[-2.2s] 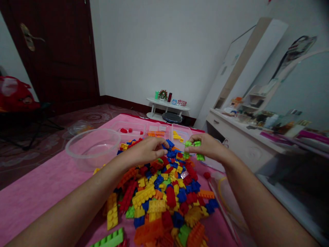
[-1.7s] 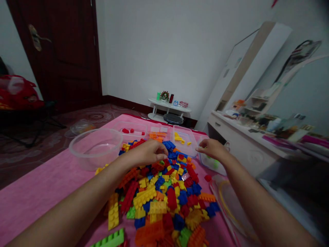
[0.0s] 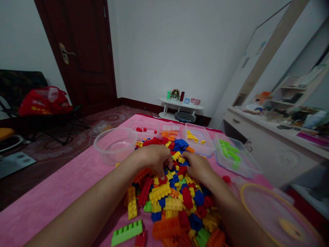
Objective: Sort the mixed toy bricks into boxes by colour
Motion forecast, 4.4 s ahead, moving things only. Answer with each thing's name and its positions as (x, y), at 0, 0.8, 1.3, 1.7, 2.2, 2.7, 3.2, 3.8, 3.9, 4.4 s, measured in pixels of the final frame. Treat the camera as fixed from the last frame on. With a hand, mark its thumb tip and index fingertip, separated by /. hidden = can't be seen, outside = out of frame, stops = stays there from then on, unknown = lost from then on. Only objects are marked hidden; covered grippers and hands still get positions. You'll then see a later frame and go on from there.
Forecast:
small blue brick: hidden hidden (168, 143) (147, 116) (118, 130) (115, 143) (112, 158) stops
bunch of blue bricks: hidden hidden hidden (184, 145) (184, 145) (184, 145) (185, 145) (183, 144) (174, 130) (182, 146)
left hand: (161, 180)/(170, 171) (179, 143)/(177, 142) (173, 138)/(175, 138) (147, 113)/(145, 111) (129, 126)/(128, 126) (163, 136)/(164, 133) (182, 150)/(185, 145) (179, 148)/(179, 147) (179, 137)/(176, 137) (185, 138)/(186, 145)
right hand: (189, 167)/(183, 159) (192, 152)/(188, 148) (191, 142)/(190, 139) (205, 137)/(204, 133) (206, 136)/(205, 133) (204, 136)/(202, 134) (203, 137)/(202, 135) (197, 144)/(193, 143) (193, 156)/(191, 153) (193, 148)/(191, 142)

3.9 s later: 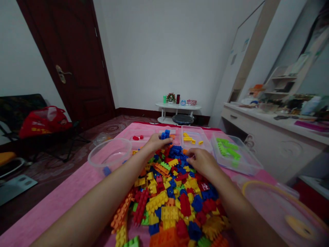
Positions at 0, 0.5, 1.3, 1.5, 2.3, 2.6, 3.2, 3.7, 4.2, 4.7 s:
bunch of blue bricks: (165, 135) (175, 151) (171, 145) (172, 150) (114, 138) (114, 156) stops
bunch of green bricks: hidden hidden hidden hidden (151, 158) (151, 158) (177, 167) (162, 158) (158, 157) (168, 159)
left hand: (173, 141)/(170, 142) (177, 142)/(180, 148) (178, 149)/(176, 145) (177, 144)/(180, 146) (122, 141)/(122, 134) (127, 143)/(129, 137) (152, 164)/(165, 161) (166, 150)/(169, 148) unknown
right hand: (190, 159)/(187, 157) (188, 151)/(186, 145) (183, 145)/(186, 142) (181, 147)/(183, 143) (171, 162)/(168, 161) (168, 170)/(163, 162) (178, 174)/(172, 164) (182, 156)/(179, 154) (180, 160)/(180, 160) (169, 157)/(170, 155)

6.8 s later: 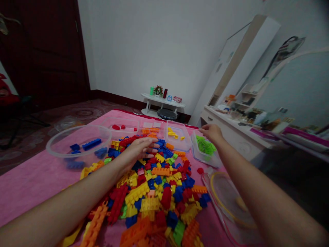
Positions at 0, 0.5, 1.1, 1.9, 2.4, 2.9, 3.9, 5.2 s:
long orange brick: (161, 172) (163, 172) (153, 149) (153, 151) (156, 152) (161, 166) hidden hidden
small bunch of red bricks: hidden hidden hidden (175, 154) (162, 150) (157, 147) hidden hidden
left hand: (154, 140)/(158, 141) (162, 178)/(168, 166) (157, 145)/(155, 144) (157, 150)/(157, 144) (156, 141)/(160, 145) (152, 134)/(160, 139) (142, 121)/(135, 116) (145, 131)/(147, 133)
right hand: (200, 131)/(202, 131) (177, 156)/(174, 154) (186, 168)/(185, 160) (170, 159)/(170, 155) (163, 146)/(163, 143) (160, 145)/(160, 138) (195, 126)/(196, 123) (170, 146)/(171, 142)

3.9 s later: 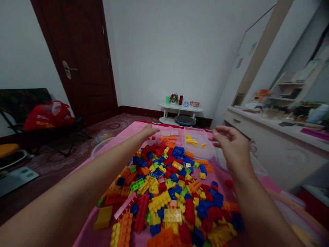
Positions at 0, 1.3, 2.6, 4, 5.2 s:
bunch of red bricks: hidden hidden (169, 165) (162, 156) (168, 159)
left hand: (160, 131)/(153, 126) (163, 140)/(165, 141) (168, 166)/(174, 166) (163, 151)/(169, 146) (171, 142)/(180, 157)
right hand: (214, 132)/(215, 129) (189, 155)/(190, 150) (177, 166)/(175, 158) (183, 163)/(179, 160) (170, 157)/(169, 144)

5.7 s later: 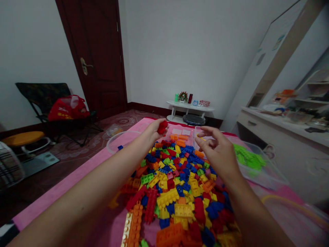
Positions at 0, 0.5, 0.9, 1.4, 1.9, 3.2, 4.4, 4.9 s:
heap of mixed bricks: hidden (136, 211) (133, 218) (145, 198) (177, 173) hidden hidden hidden
left hand: (166, 121)/(167, 123) (172, 127)/(172, 122) (131, 164)/(141, 157) (122, 215)/(141, 190) (173, 180)/(183, 168) (156, 171)/(163, 171) unknown
right hand: (198, 139)/(201, 129) (191, 147)/(190, 142) outside/(111, 237) (149, 230)/(145, 212) (182, 177)/(179, 171) (191, 184)/(186, 179) (188, 151)/(186, 147) (193, 157)/(189, 154)

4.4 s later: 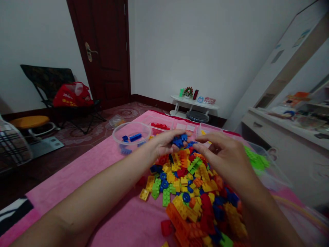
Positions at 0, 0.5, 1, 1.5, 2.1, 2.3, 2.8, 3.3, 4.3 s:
bunch of orange bricks: hidden hidden hidden (190, 145) (191, 124) (189, 123) hidden hidden hidden
orange brick: hidden hidden hidden hidden hidden hidden hidden (190, 147) (231, 146)
right hand: (197, 145)/(195, 141) (200, 152)/(195, 148) (189, 166)/(187, 159) (194, 150)/(193, 142) (191, 128)/(192, 126) (188, 122)/(193, 118) (174, 151)/(169, 147) (186, 152)/(185, 142) (234, 130)/(219, 134)

